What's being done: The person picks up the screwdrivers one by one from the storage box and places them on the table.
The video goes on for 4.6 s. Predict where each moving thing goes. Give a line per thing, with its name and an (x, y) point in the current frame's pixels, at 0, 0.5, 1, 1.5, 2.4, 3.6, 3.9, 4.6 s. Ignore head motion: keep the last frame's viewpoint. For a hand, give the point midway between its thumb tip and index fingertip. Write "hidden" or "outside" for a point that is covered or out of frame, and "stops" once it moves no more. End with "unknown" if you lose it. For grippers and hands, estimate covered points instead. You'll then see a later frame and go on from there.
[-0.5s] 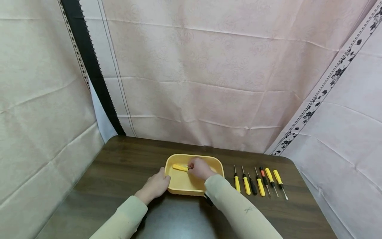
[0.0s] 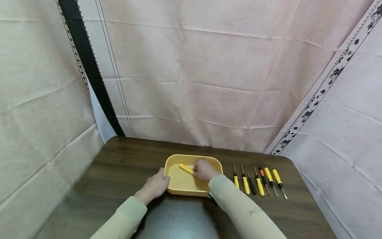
yellow-handled screwdriver: (191, 172) (194, 174) (193, 173) (192, 173) (230, 163) (284, 206) (291, 217) (291, 218)
right hand: (192, 174) (195, 176) (192, 175) (191, 174) (227, 163) (280, 203) (288, 215) (291, 217)

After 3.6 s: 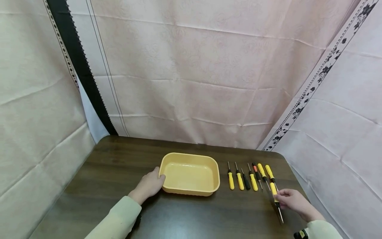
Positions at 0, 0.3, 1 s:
yellow-handled screwdriver: (276, 200) (283, 210) (284, 211)
right hand: (273, 197) (280, 208) (283, 210)

